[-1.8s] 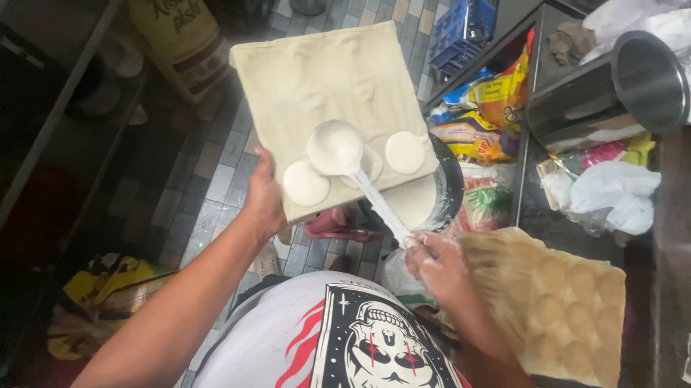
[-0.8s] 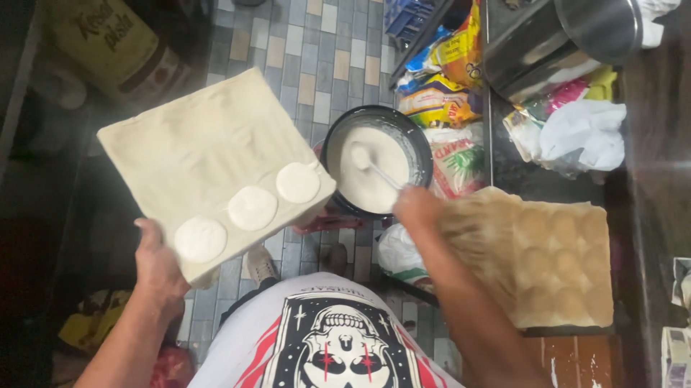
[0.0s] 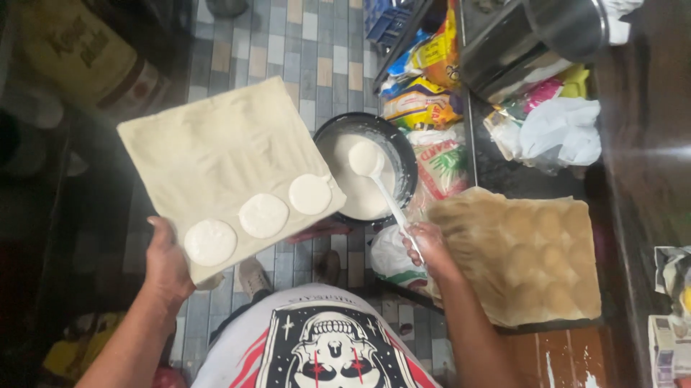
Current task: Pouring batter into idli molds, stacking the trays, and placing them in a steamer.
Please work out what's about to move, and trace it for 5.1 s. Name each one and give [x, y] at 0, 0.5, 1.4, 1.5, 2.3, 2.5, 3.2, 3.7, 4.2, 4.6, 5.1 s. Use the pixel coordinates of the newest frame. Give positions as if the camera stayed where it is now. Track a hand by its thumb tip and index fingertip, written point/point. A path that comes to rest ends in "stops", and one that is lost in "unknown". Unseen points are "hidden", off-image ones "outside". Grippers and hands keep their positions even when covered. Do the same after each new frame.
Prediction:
long-handled batter-coated ladle: [377, 179] [385, 166] [355, 155] [356, 155] [384, 171] [358, 183] [374, 192] [371, 163] [308, 167] [306, 174] [326, 159]
square nine-cup idli tray: [232, 175] [272, 172] [276, 167] [276, 166] [255, 179] [242, 189] [231, 195] [260, 177] [274, 168] [275, 169] [272, 175]
cream idli cloth: [232, 175] [272, 172] [276, 167] [276, 166] [255, 179] [242, 189] [231, 195] [260, 177] [274, 168] [275, 169] [272, 175]
left hand: [152, 213]/[199, 203] [194, 203]/[236, 196] [193, 196]/[238, 188] [193, 196]/[237, 188] [171, 215]/[213, 206] [159, 221]/[204, 214] [155, 227]/[202, 217] [180, 206]/[225, 196] [196, 196]/[239, 188] [196, 197]/[241, 189] [194, 201]/[236, 192]
right hand: [407, 228]/[404, 236] [419, 225]/[412, 238] [405, 220]/[409, 210] [406, 220]/[410, 210] [409, 212]/[412, 215] [382, 208]/[384, 207] [396, 231]/[392, 240] [403, 226]/[399, 234] [364, 223]/[369, 215] [365, 228]/[365, 214] [376, 214]/[378, 213]

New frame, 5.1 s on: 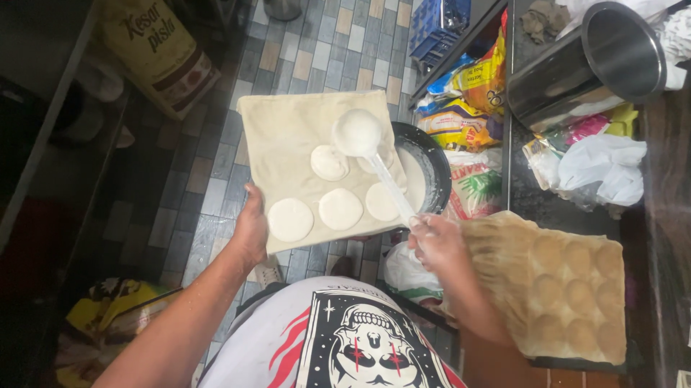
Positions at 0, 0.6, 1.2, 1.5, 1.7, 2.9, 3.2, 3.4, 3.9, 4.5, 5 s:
long-handled batter-coated ladle: [376, 161] [406, 178] [382, 190] [420, 186] [437, 181] [329, 173] [328, 172] [345, 164] [431, 155] [371, 196] [399, 201]
square nine-cup idli tray: [322, 169] [273, 184] [284, 182] [296, 174] [313, 171] [352, 168] [349, 166] [344, 169] [302, 185] [279, 190] [286, 188]
cream idli cloth: [322, 169] [273, 184] [284, 182] [296, 174] [313, 171] [352, 168] [349, 166] [344, 169] [302, 185] [279, 190] [286, 188]
left hand: [249, 182]/[284, 181] [196, 205]/[235, 202] [205, 202]/[245, 196] [221, 190]/[258, 186] [240, 184]/[277, 185] [274, 177]/[307, 182] [270, 178]/[306, 179] [264, 180]/[297, 183] [221, 203]/[259, 203] [198, 207]/[237, 202] [206, 202]/[246, 200]
right hand: [418, 220]/[418, 219] [433, 213]/[434, 212] [407, 227]/[405, 237] [440, 239]/[436, 242] [458, 245]/[454, 245] [388, 235]/[391, 221] [390, 235]/[391, 217] [395, 223]/[390, 223] [464, 222]/[453, 229] [389, 218]/[393, 218] [419, 251]/[417, 257]

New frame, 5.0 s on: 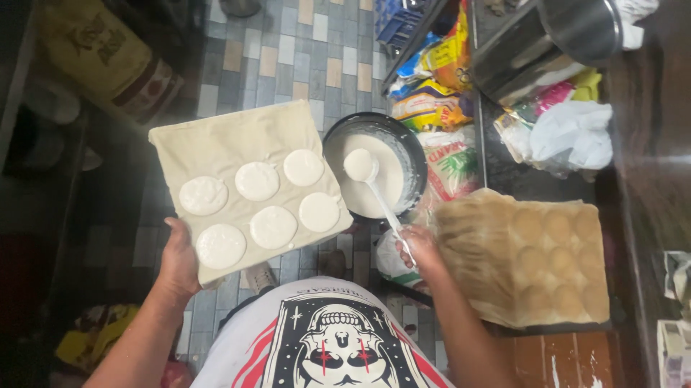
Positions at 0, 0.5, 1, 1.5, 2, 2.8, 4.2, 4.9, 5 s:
long-handled batter-coated ladle: [373, 184] [382, 192] [389, 152] [344, 127] [340, 125] [389, 139] [389, 159] [318, 133] [317, 132]
square nine-cup idli tray: [254, 188] [266, 181] [274, 179] [285, 178] [286, 177] [269, 186] [276, 185] [303, 176] [303, 176]
cream idli cloth: [254, 188] [266, 181] [274, 179] [285, 178] [286, 177] [269, 186] [276, 185] [303, 176] [303, 176]
left hand: [170, 214]/[215, 205] [183, 204]/[225, 197] [189, 201]/[234, 194] [200, 204]/[241, 199] [203, 202]/[244, 197] [185, 216]/[228, 209] [194, 208]/[233, 206] [219, 197]/[257, 198] [219, 197]/[257, 198]
right hand: [399, 230]/[398, 237] [401, 235]/[397, 240] [416, 213]/[411, 222] [391, 180]/[396, 181] [394, 184]/[392, 171] [416, 188]/[410, 193] [421, 218]/[414, 226] [374, 185]/[378, 178] [374, 186]/[377, 176]

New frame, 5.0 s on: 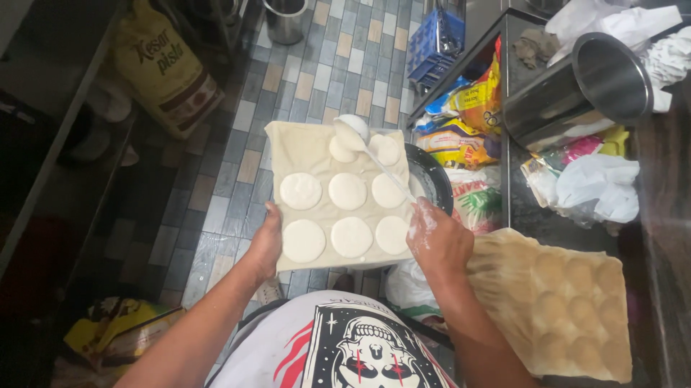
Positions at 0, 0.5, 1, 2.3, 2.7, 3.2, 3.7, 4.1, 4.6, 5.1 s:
long-handled batter-coated ladle: [370, 155] [373, 154] [418, 159] [418, 206] [398, 169] [337, 164] [331, 167] [333, 168] [367, 153] [433, 211]
square nine-cup idli tray: [345, 194] [345, 195] [316, 199] [307, 202] [346, 203] [350, 204] [351, 207] [351, 203] [349, 204] [322, 201]
cream idli cloth: [345, 194] [345, 195] [316, 199] [307, 202] [346, 203] [350, 204] [351, 207] [351, 203] [349, 204] [322, 201]
left hand: [271, 201]/[299, 208] [269, 202]/[299, 209] [238, 209]/[273, 211] [232, 209]/[268, 212] [272, 204]/[297, 215] [276, 207]/[302, 217] [277, 210]/[305, 222] [277, 210]/[305, 220] [272, 208]/[299, 218] [244, 202]/[276, 210]
right hand: [416, 210]/[418, 202] [416, 210]/[418, 202] [450, 225]/[437, 227] [434, 256]/[429, 259] [427, 235]/[418, 234] [388, 216]/[388, 206] [383, 220]/[378, 204] [386, 219]/[380, 203] [403, 214]/[397, 216] [448, 253]/[442, 257]

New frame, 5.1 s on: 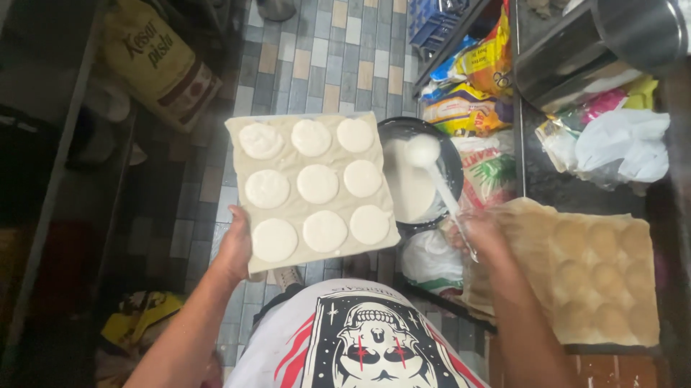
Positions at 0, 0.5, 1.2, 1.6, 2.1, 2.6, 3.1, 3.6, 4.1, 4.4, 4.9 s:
long-handled batter-coated ladle: [435, 175] [410, 206] hidden hidden hidden hidden hidden [366, 172] stops
square nine-cup idli tray: [315, 186] [313, 183] [435, 223] [423, 209] [400, 201] [408, 201] [408, 215] [444, 242] [494, 244] [518, 236] [536, 223]
cream idli cloth: [315, 186] [313, 185] [415, 219] [407, 206] [386, 197] [395, 198] [388, 209] [423, 240] [466, 242] [487, 235] [498, 227]
left hand: [234, 203]/[271, 203] [224, 201]/[261, 200] [337, 184]/[365, 200] [325, 185]/[348, 196] [304, 189]/[316, 213] [315, 187]/[318, 216] [310, 197]/[310, 219] [356, 183]/[356, 200] [443, 172]/[427, 182] [477, 168]/[452, 174] [505, 159]/[479, 167]
right hand: [458, 215]/[453, 220] [427, 201]/[425, 195] [467, 297]/[464, 290] [465, 277]/[463, 268] [449, 259]/[449, 251] [456, 268]/[455, 257] [447, 285]/[447, 276] [455, 338]/[454, 328] [454, 331]/[448, 324] [458, 318]/[458, 310] [467, 301]/[467, 298]

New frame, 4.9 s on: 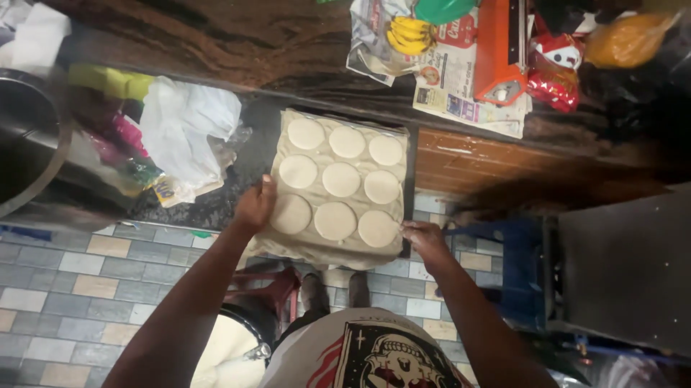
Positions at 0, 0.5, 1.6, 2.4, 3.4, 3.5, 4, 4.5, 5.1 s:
square nine-cup idli tray: [340, 181] [339, 180] [349, 166] stops
cream idli cloth: [337, 190] [338, 191] [347, 181] [338, 182] [333, 199] [337, 203] [330, 220] [322, 243] [335, 202]
left hand: [269, 177]/[273, 193] [273, 178]/[270, 198] [271, 249]/[271, 237] [272, 251]/[270, 239] [268, 284]/[277, 275] [268, 295]/[272, 288] [243, 332]/[248, 324] [202, 285]/[207, 271] [225, 167]/[229, 162]
right hand: [403, 231]/[400, 226] [400, 226]/[402, 225] [403, 245]/[415, 242] [397, 257]/[384, 243] [374, 278]/[357, 264] [365, 285]/[357, 273] [369, 337]/[361, 311] [402, 306]/[391, 256] [447, 204]/[457, 185]

